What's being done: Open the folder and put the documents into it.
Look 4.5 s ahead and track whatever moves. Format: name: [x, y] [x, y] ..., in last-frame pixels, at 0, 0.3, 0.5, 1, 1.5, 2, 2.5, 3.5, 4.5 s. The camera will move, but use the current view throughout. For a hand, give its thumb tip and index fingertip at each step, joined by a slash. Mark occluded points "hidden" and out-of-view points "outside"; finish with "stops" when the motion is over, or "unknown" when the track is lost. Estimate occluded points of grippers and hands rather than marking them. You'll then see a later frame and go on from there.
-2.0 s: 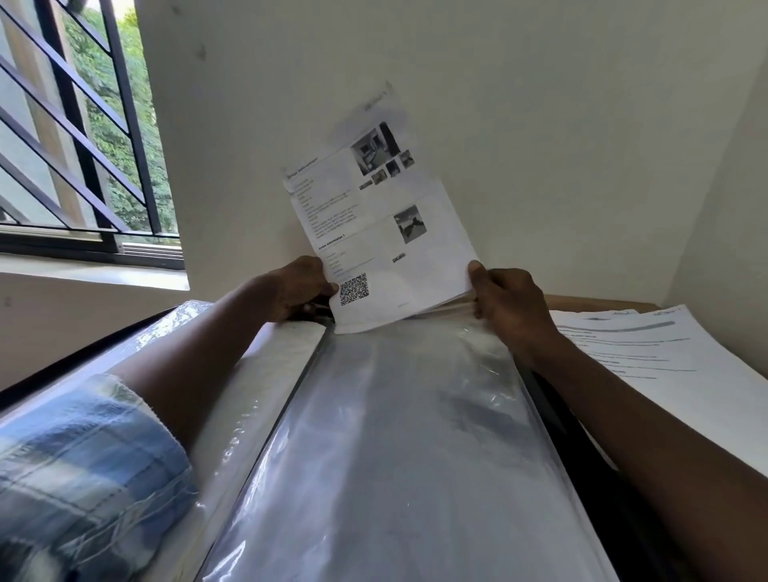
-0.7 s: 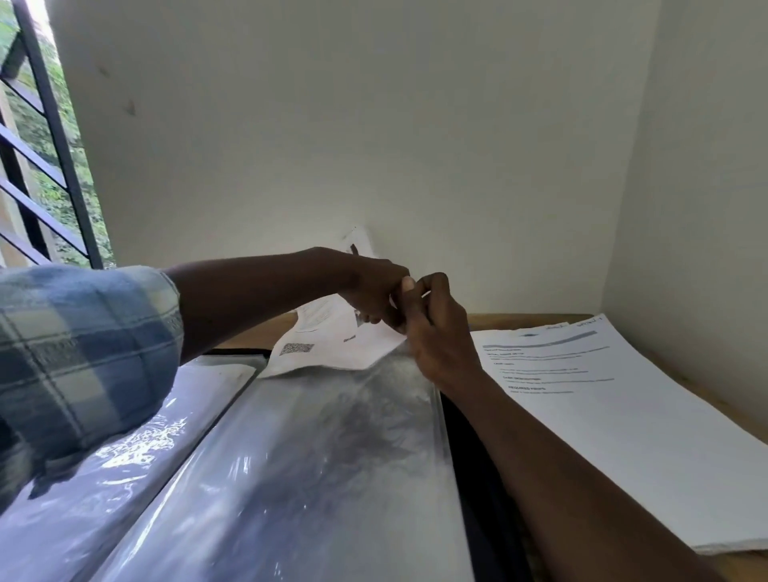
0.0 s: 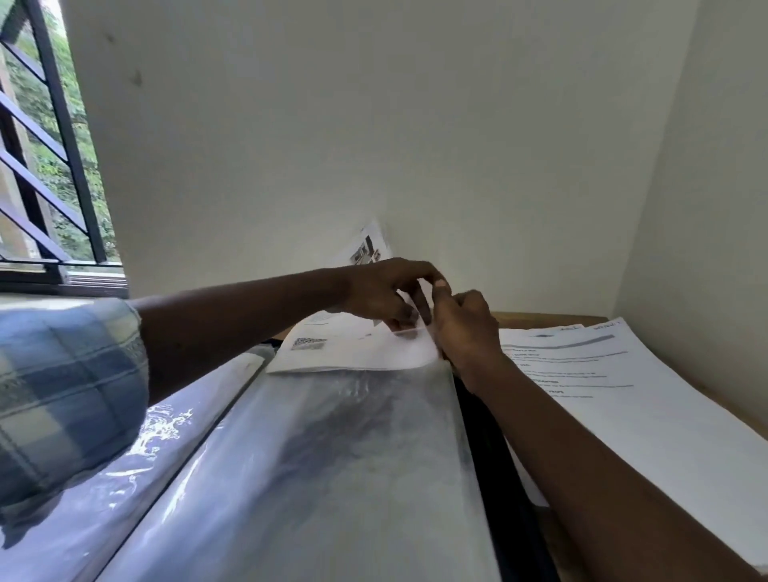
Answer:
printed sheets with photos and QR code: [354, 330] [353, 322] [354, 321] [361, 325] [356, 300] [366, 334] [354, 345] [324, 452] [303, 508]
clear plastic sleeve: [336, 468] [335, 463] [343, 452] [338, 460] [341, 452] [334, 457] [340, 449] [324, 465] [303, 505]
left hand: [405, 318]/[441, 301] [347, 272]/[325, 260] [326, 288]/[302, 286] [308, 310]/[306, 311] [302, 295]/[310, 291] [312, 315]/[303, 311] [396, 261]/[382, 280] [425, 309]/[391, 347] [468, 387]/[414, 315]
right hand: [433, 276]/[440, 303] [421, 338]/[420, 331] [409, 336]/[422, 318] [409, 329]/[406, 324] [401, 342]/[417, 326] [409, 340]/[416, 326] [403, 334]/[418, 304] [407, 325]/[436, 308] [409, 330]/[401, 351]

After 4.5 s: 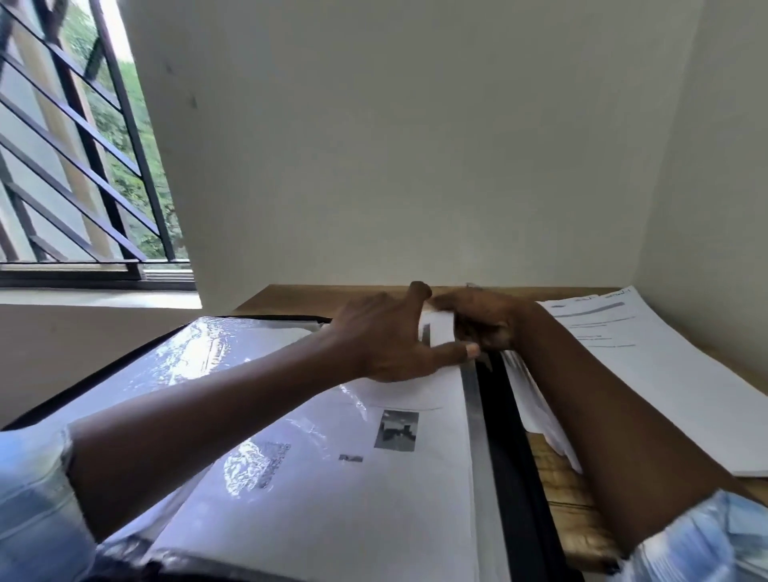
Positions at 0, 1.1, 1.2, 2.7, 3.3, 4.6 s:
text sheets with grey header: [642, 372] [642, 372] [642, 372] [665, 377] [638, 354] [385, 229]
clear plastic sleeve: [348, 438] [180, 424] [176, 429] [216, 338] stops
left hand: [473, 342]/[431, 289] [221, 345]/[193, 350] [259, 338]/[251, 326] [455, 329]/[453, 319] [470, 300]/[465, 299] [345, 231]/[349, 233]
right hand: [429, 302]/[422, 319] [347, 368]/[362, 336] [347, 367]/[361, 336] [512, 309]/[527, 296] [522, 277]/[518, 284] [458, 262]/[467, 256]

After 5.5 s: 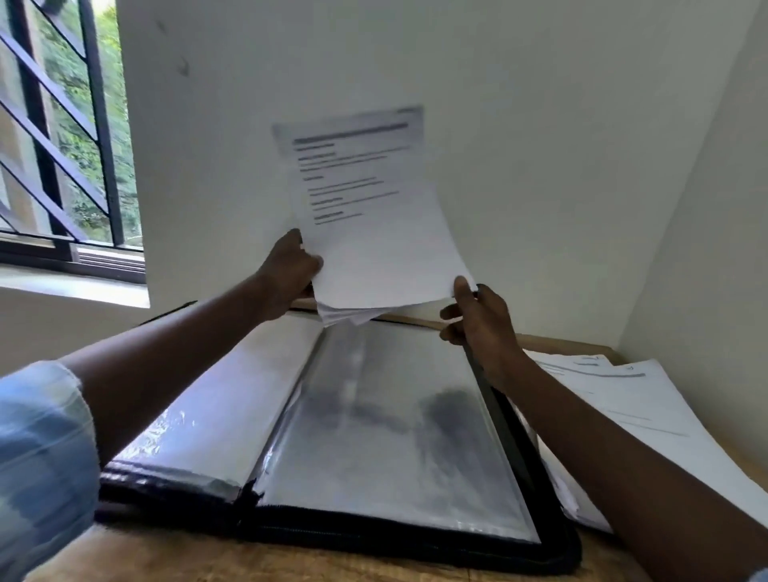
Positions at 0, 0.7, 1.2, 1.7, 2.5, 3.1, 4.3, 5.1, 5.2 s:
text sheets with grey header: [366, 216] [275, 231] [301, 169] [353, 230] [354, 227] [372, 249] [371, 290] [373, 301] [377, 302]
clear plastic sleeve: [396, 420] [373, 441] [376, 424] [384, 412] [380, 413] [378, 412] [384, 437] [384, 425] [389, 422]
left hand: [313, 268]/[324, 242] [252, 310]/[257, 287] [293, 247]/[293, 228] [354, 294]/[348, 273] [347, 303]/[348, 293] [338, 318]/[335, 303] [328, 304]/[303, 253] [424, 310]/[430, 316] [428, 315]/[429, 321]
right hand: [459, 278]/[451, 297] [378, 343]/[375, 344] [375, 331]/[392, 323] [396, 335]/[398, 333] [403, 327]/[400, 322] [401, 320]/[400, 314] [427, 315]/[428, 303] [466, 277]/[458, 296] [471, 272]/[457, 296]

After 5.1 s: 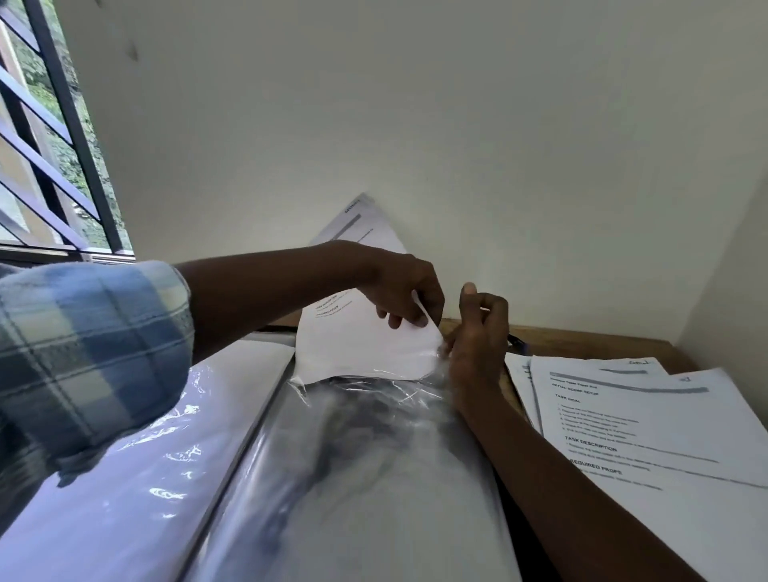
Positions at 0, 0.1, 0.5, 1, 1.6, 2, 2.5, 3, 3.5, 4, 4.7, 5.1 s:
text sheets with grey header: [360, 312] [366, 313] [370, 319] [369, 310] [375, 314] [375, 312] [387, 315] [388, 338] [377, 361] [376, 408] [369, 441] [366, 463]
clear plastic sleeve: [366, 474] [370, 473] [366, 479] [362, 467] [365, 452] [365, 450] [360, 445] [374, 444] [364, 449] [369, 464] [378, 475] [376, 463]
left hand: [423, 318]/[432, 323] [427, 324]/[431, 330] [426, 339]/[438, 346] [426, 322]/[434, 317] [420, 315]/[465, 306] [417, 300]/[430, 309] [398, 271]/[423, 286] [437, 254]/[441, 225] [388, 255]/[404, 257] [406, 297]/[425, 297] [408, 318]/[385, 328] [390, 352]/[377, 339]
right hand: [468, 282]/[463, 300] [474, 276]/[461, 302] [480, 277]/[448, 305] [457, 294]/[452, 334] [433, 335]/[442, 350] [428, 341]/[442, 353] [426, 338]/[430, 343] [432, 327]/[430, 329] [436, 324]/[434, 333] [436, 325]/[441, 330] [434, 319]/[450, 306] [435, 314]/[443, 303]

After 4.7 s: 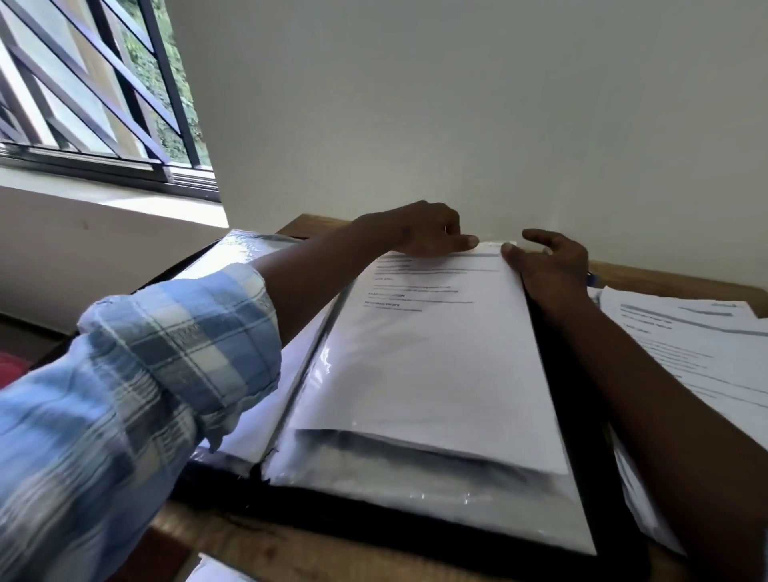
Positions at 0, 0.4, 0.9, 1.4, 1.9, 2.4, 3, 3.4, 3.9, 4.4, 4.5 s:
text sheets with grey header: [432, 342] [431, 356] [441, 368] [318, 325] [89, 365] [51, 436] stops
clear plastic sleeve: [432, 378] [435, 364] [453, 340] [408, 242] [275, 263] [306, 297] [278, 284] [284, 285] [286, 293] [264, 282] [264, 282]
left hand: [475, 239]/[448, 248] [454, 270]/[440, 258] [388, 464]/[421, 368] [300, 417]/[326, 323] [208, 367]/[212, 366] [147, 381]/[144, 318] [211, 425]/[242, 412] [205, 409]/[230, 397] [164, 400]/[154, 326] [417, 372]/[413, 323] [473, 359]/[466, 310]
right hand: [501, 242]/[518, 231] [503, 235]/[513, 226] [494, 311]/[509, 313] [456, 268]/[464, 238] [279, 308]/[285, 295] [252, 450]/[243, 426] [265, 449]/[247, 427] [300, 445]/[240, 416] [191, 473]/[227, 398] [464, 336]/[480, 299] [543, 316]/[555, 293]

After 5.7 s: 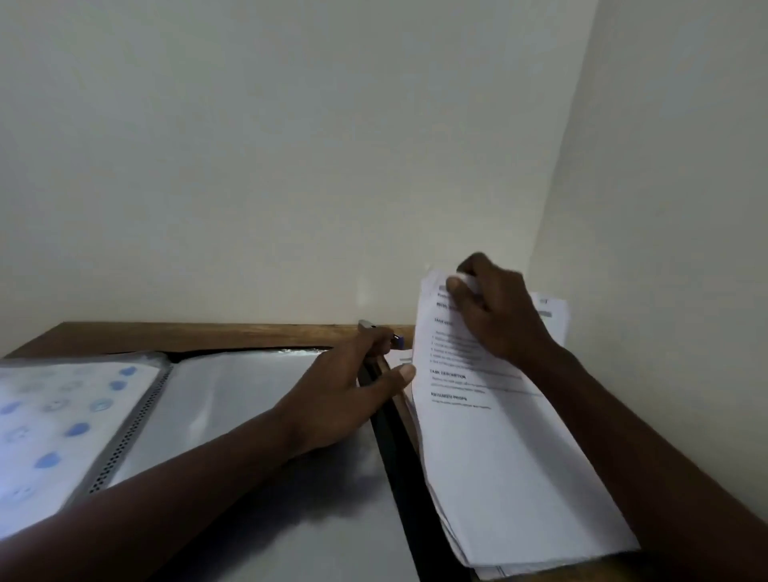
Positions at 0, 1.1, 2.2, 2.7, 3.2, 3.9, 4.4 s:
text sheets with numbered list: [510, 420] [150, 222] [130, 207] [151, 231] [120, 236] [211, 252] [276, 263]
clear plastic sleeve: [252, 462] [249, 448] [236, 437] [235, 436] [251, 447] [254, 452] [261, 434]
left hand: [409, 365]/[405, 335] [193, 317]/[197, 290] [222, 318]/[224, 307] [213, 335]/[225, 314] [185, 336]/[187, 325] [301, 300]/[345, 280] [309, 323]/[327, 334]
right hand: [453, 280]/[462, 286] [271, 366]/[275, 374] [270, 342]/[271, 349] [289, 325]/[291, 325] [317, 311]/[323, 283] [319, 314]/[315, 311] [346, 282]/[348, 300]

